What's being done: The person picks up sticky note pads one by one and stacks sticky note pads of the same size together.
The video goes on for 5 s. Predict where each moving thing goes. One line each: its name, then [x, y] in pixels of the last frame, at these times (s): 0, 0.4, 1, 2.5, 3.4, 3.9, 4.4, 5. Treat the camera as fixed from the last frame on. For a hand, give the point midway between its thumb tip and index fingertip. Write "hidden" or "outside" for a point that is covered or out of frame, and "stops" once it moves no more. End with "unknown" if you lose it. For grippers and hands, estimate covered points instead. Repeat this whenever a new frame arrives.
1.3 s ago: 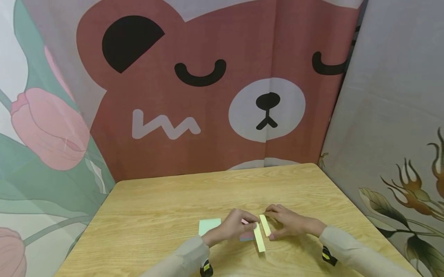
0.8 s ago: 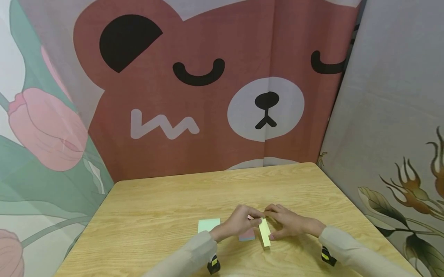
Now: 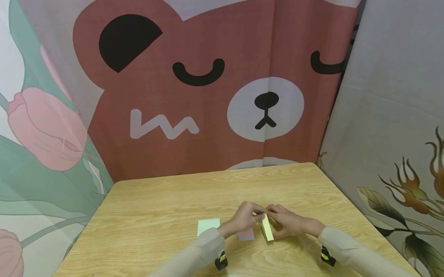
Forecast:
left hand: [269, 215] [270, 214] [267, 211] [265, 211] [264, 211] [253, 205] [227, 200] [198, 198]
right hand: [267, 226] [267, 226] [268, 225] [268, 226] [268, 226] [271, 224] [280, 217] [282, 195]

